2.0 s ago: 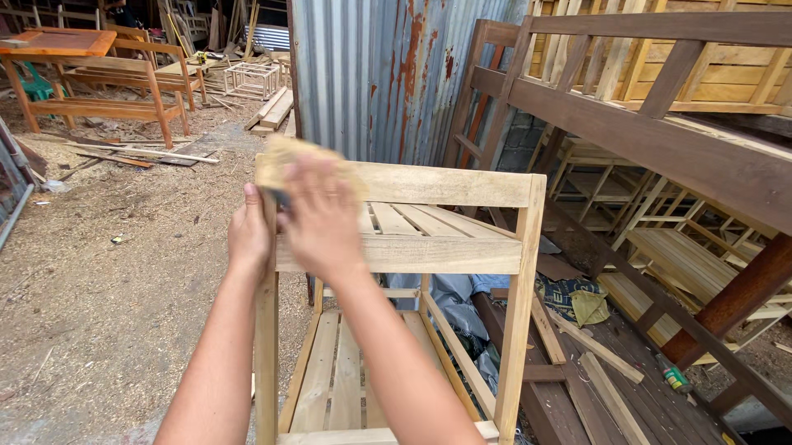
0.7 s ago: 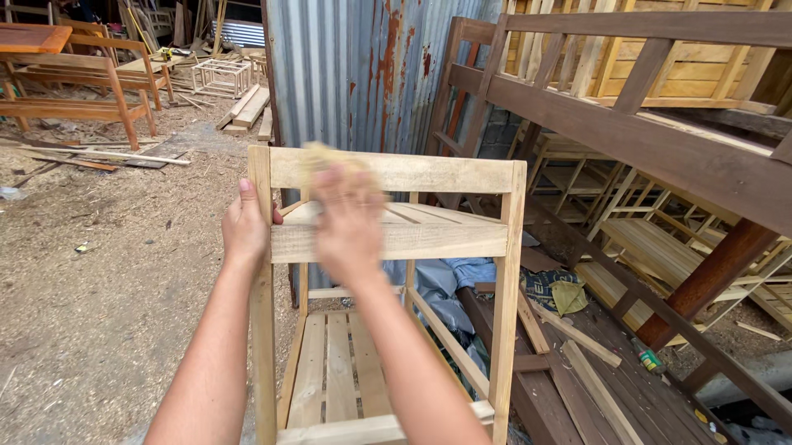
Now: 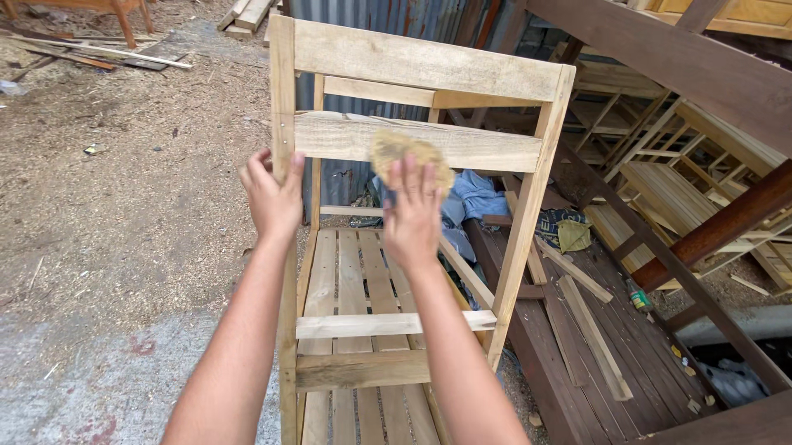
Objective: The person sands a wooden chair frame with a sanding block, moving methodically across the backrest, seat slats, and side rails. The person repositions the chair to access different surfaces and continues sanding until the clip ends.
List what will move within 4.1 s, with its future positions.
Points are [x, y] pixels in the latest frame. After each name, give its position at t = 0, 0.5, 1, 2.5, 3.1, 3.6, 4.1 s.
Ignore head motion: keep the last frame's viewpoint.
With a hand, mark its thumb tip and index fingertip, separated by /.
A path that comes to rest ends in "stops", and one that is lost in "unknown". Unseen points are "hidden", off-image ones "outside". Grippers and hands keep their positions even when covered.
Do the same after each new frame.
tan and black sandpaper sheet: [411, 161] [386, 302] [480, 235] outside outside [231, 308] [335, 204]
light wooden slatted chair-like frame: [402, 241] [387, 248] [398, 312] [436, 398] [443, 409] stops
left hand: [299, 157]/[267, 158] [300, 230]/[269, 231] [408, 266]/[369, 220] outside outside/[124, 415] [188, 351]/[204, 314] [285, 238]/[302, 213]
right hand: [396, 202]/[404, 161] [397, 312]/[403, 318] [435, 284]/[469, 239] outside outside [228, 335]/[237, 319] [339, 217]/[345, 208]

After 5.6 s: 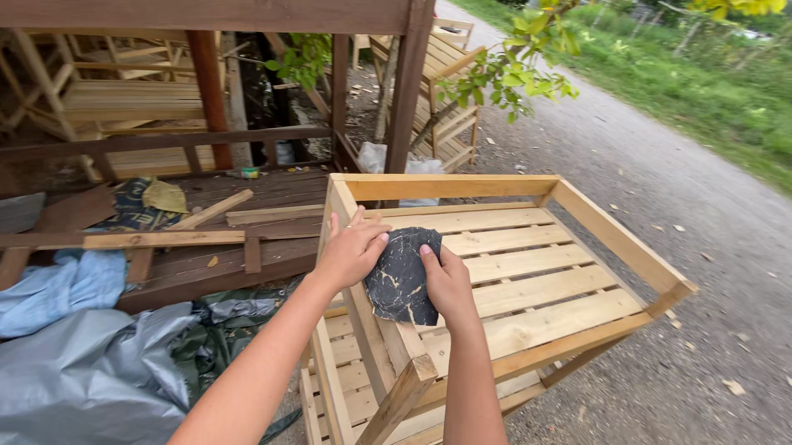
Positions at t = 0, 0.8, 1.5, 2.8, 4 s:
tan and black sandpaper sheet: [401, 276] [443, 301] [554, 278] [704, 240] [649, 232]
light wooden slatted chair-like frame: [476, 309] [439, 329] [480, 324] [549, 321] [571, 348]
left hand: [386, 236]/[392, 227] [430, 292]/[427, 295] [531, 270]/[525, 273] [555, 219]/[553, 185] [546, 219]/[544, 218]
right hand: [425, 248]/[419, 253] [433, 304]/[440, 318] [544, 282]/[546, 304] [704, 244]/[706, 265] [607, 239]/[629, 213]

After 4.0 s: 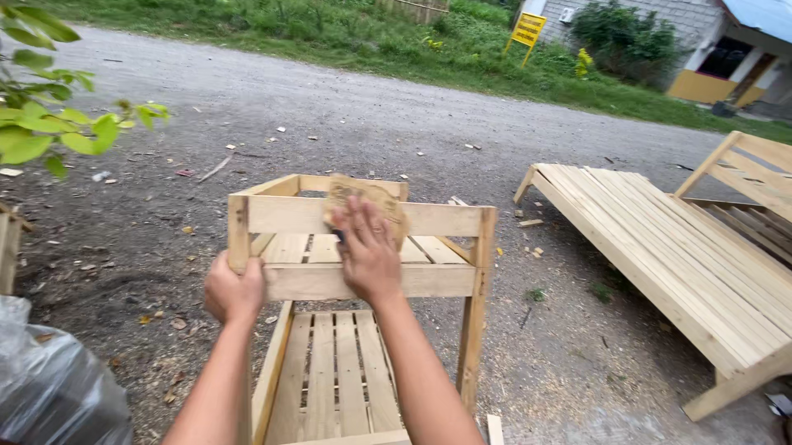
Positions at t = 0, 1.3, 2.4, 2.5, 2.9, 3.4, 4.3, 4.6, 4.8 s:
tan and black sandpaper sheet: [365, 213] [456, 235] [341, 241] [436, 230] [258, 240] [431, 241] [302, 247] [496, 242] [520, 268]
light wooden slatted chair-like frame: [361, 315] [360, 321] [366, 317] [366, 318] [362, 321] [367, 325] [361, 337] stops
left hand: [255, 262]/[247, 261] [256, 277]/[245, 270] [257, 271]/[238, 262] [260, 271]/[242, 265] [249, 265]/[240, 260] [277, 275]/[254, 271] [259, 276]/[239, 274] stops
right hand: [341, 243]/[337, 210] [429, 246]/[430, 217] [328, 272]/[318, 242] [413, 254]/[409, 225] [240, 276]/[228, 246] [401, 250]/[417, 222] [286, 275]/[279, 244] [468, 258]/[483, 229] [502, 283]/[502, 277]

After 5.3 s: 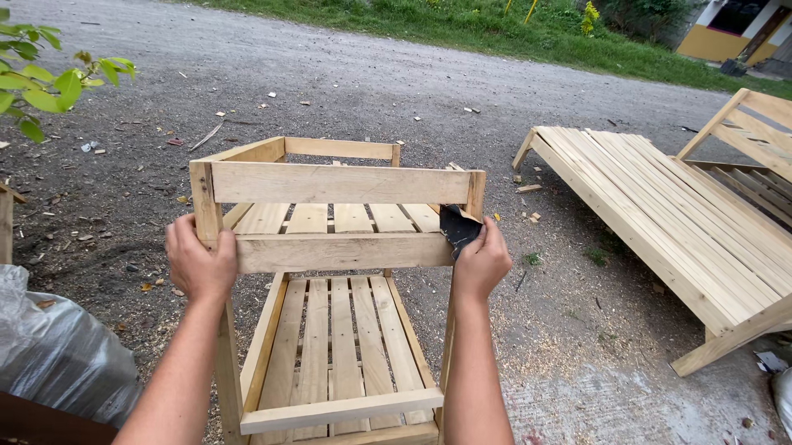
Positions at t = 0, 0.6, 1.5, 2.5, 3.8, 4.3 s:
tan and black sandpaper sheet: [460, 229] [466, 238] [439, 229] [460, 260] [379, 255] [335, 264]
left hand: [224, 237]/[200, 226] [383, 283]/[374, 243] [323, 275]/[316, 235] [284, 259]/[295, 230] [282, 264]/[291, 233] [278, 252]/[293, 206]
right hand: [482, 227]/[483, 215] [487, 241]/[488, 247] [411, 239]/[416, 241] [415, 256]/[426, 230] [359, 273]/[356, 246] [348, 251]/[335, 238]

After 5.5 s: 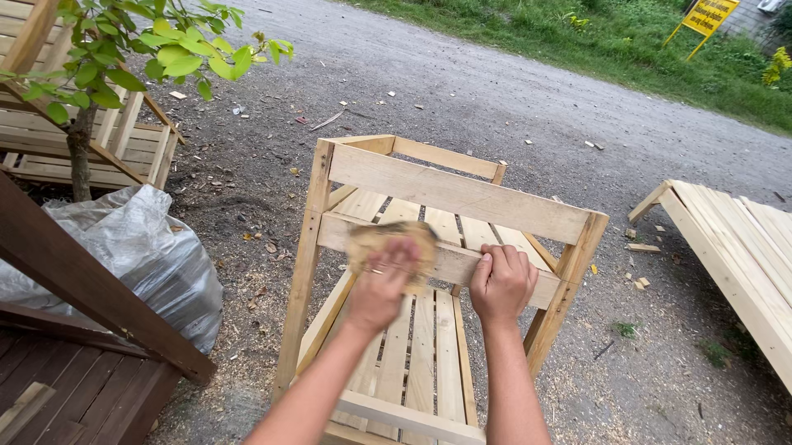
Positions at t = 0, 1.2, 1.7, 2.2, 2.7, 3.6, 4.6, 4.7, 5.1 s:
tan and black sandpaper sheet: [392, 253] [297, 239] [300, 207] [307, 155] [314, 141] [337, 177] [373, 181] [475, 204] [411, 179]
light wooden slatted chair-like frame: [421, 294] [422, 280] [427, 279] [426, 282] [425, 281] [425, 280] stops
left hand: [391, 280]/[410, 247] [312, 260]/[307, 220] [303, 207]/[310, 197] [307, 172]/[311, 185] [312, 166]/[311, 154] [352, 209]/[368, 167] [393, 211]/[399, 170] [480, 247]/[499, 199] [413, 217]/[436, 179]
right hand: [487, 255]/[482, 251] [487, 260]/[483, 265] [482, 263]/[480, 270] [482, 264]/[479, 272] [480, 266]/[479, 272] [480, 258]/[479, 267] [478, 264]/[478, 269] [471, 265]/[486, 257] [481, 258]/[480, 264]

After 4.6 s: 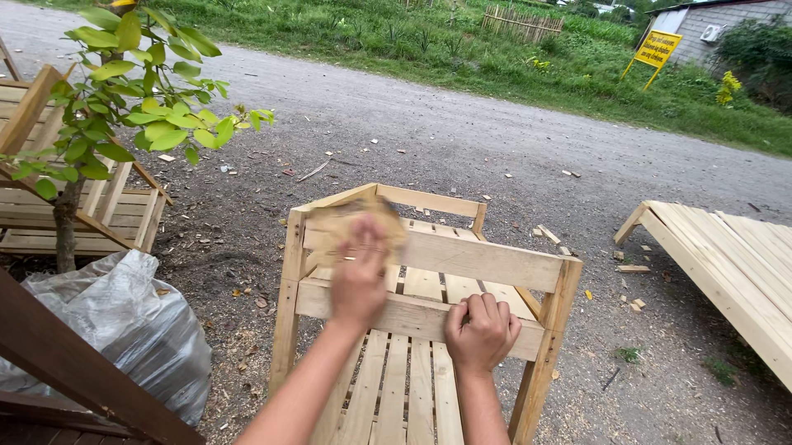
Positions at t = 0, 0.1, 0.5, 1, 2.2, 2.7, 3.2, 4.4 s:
tan and black sandpaper sheet: [356, 232] [456, 247] [393, 228] [476, 240] [504, 248] [313, 232] [527, 283] [294, 218]
left hand: [379, 260]/[381, 220] [467, 288]/[479, 240] [398, 263]/[417, 226] [482, 283]/[498, 246] [512, 280]/[530, 245] [338, 263]/[336, 229] [516, 312]/[543, 285] [325, 239]/[314, 205]
right hand: [468, 304]/[468, 310] [461, 306]/[474, 297] [470, 298]/[469, 304] [460, 301]/[471, 294] [539, 307]/[555, 298] [570, 294]/[553, 301] [582, 303]/[551, 292] [575, 293]/[542, 288]

